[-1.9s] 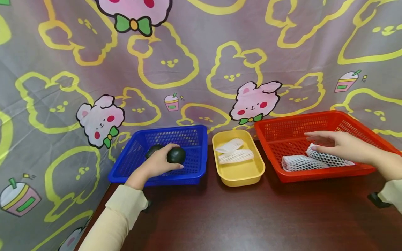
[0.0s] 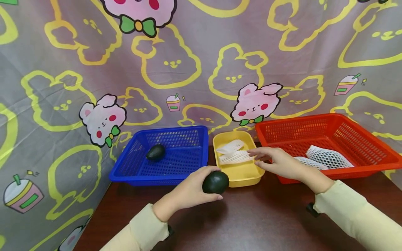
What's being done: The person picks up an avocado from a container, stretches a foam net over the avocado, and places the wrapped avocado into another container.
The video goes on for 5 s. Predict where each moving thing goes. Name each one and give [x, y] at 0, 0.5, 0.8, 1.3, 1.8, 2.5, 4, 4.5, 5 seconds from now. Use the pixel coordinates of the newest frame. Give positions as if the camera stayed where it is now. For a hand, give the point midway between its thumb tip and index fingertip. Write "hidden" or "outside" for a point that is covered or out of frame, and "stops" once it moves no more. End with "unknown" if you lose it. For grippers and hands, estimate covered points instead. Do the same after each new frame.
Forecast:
dark green avocado: [215, 183] [224, 191] [227, 198] [234, 206] [237, 208] [237, 208] [238, 209] [238, 211] [237, 213]
left hand: [222, 183] [230, 192] [233, 199] [240, 207] [241, 210] [241, 210] [243, 208] [242, 207] [237, 197]
right hand: [251, 159] [244, 160] [244, 162] [239, 162] [239, 158] [238, 159] [243, 160] stops

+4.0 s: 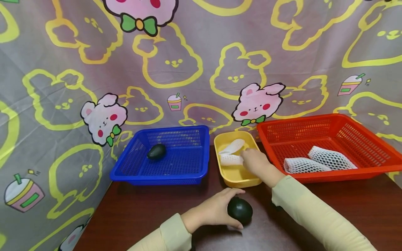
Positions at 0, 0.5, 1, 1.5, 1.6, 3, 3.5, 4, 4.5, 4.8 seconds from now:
dark green avocado: [239, 211] [240, 213] [244, 218] stops
white foam net sleeve: [232, 160] [233, 159] [238, 164] [240, 164] [241, 164] [230, 186] [230, 181] [230, 181] [222, 201] [236, 210]
left hand: [245, 209] [243, 208] [239, 198] [229, 182] [227, 177] [239, 183] [235, 182] [235, 184] [236, 179] [231, 190]
right hand: [244, 160] [245, 159] [246, 161] [248, 160] [248, 160] [235, 183] [241, 176] [240, 185] [230, 199] [231, 199]

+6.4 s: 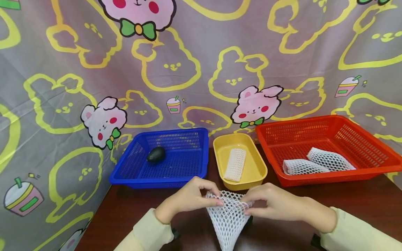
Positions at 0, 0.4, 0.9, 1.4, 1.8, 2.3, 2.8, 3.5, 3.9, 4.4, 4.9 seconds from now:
dark green avocado: [240, 216] [240, 216] [240, 216] [240, 216] [240, 216] [240, 216] [240, 216] [238, 215] [238, 216] [241, 213] [244, 208]
white foam net sleeve: [228, 217] [229, 214] [222, 188] [219, 183] [215, 181] [209, 192] [207, 203] [209, 210] [210, 211] [212, 209] [213, 208]
left hand: [220, 204] [227, 198] [231, 183] [229, 181] [222, 182] [215, 194] [211, 205] [213, 211] [214, 212] [216, 211] [218, 210]
right hand: [242, 213] [239, 209] [232, 193] [232, 188] [239, 181] [243, 187] [241, 204] [238, 215] [237, 216] [241, 214] [244, 209]

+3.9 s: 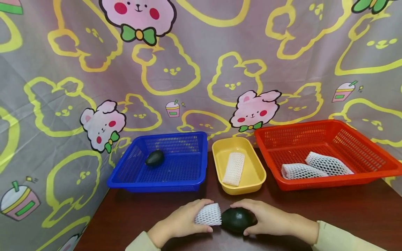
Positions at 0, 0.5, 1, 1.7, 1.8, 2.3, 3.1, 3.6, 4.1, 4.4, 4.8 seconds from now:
dark green avocado: [237, 220] [239, 216] [242, 212] [241, 214] [241, 214] [239, 213] [237, 212] stops
white foam net sleeve: [209, 215] [210, 213] [212, 212] [220, 215] [221, 215] [223, 213] stops
left hand: [213, 216] [215, 215] [216, 214] [224, 218] [225, 218] [227, 215] [230, 214] [233, 214] [229, 214] stops
right hand: [236, 220] [240, 218] [243, 213] [240, 215] [240, 215] [241, 215] [239, 215] [238, 215] [242, 214] stops

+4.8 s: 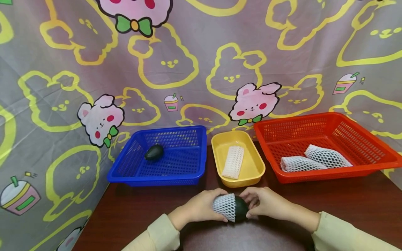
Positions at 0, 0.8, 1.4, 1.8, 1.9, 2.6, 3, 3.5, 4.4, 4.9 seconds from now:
left hand: [228, 209] [235, 211] [236, 212] [235, 212] [234, 212] [232, 211] [233, 211] [235, 209] [226, 208] [229, 208]

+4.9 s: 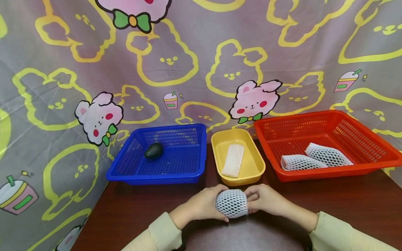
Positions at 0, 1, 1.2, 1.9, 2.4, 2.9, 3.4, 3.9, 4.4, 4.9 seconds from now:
dark green avocado: [231, 204] [230, 206] [231, 206] [230, 205] [230, 206] [230, 205] [229, 205] [229, 204] [232, 199] [236, 195]
white foam net sleeve: [231, 204] [229, 206] [230, 206] [229, 205] [229, 206] [228, 205] [227, 205] [227, 204] [229, 199] [234, 195]
left hand: [229, 207] [223, 207] [224, 207] [224, 207] [222, 206] [217, 206] [210, 206] [209, 204] [208, 202] [207, 196]
right hand: [242, 204] [243, 208] [244, 208] [247, 206] [245, 195] [233, 205] [230, 207] [230, 205] [232, 199] [236, 194]

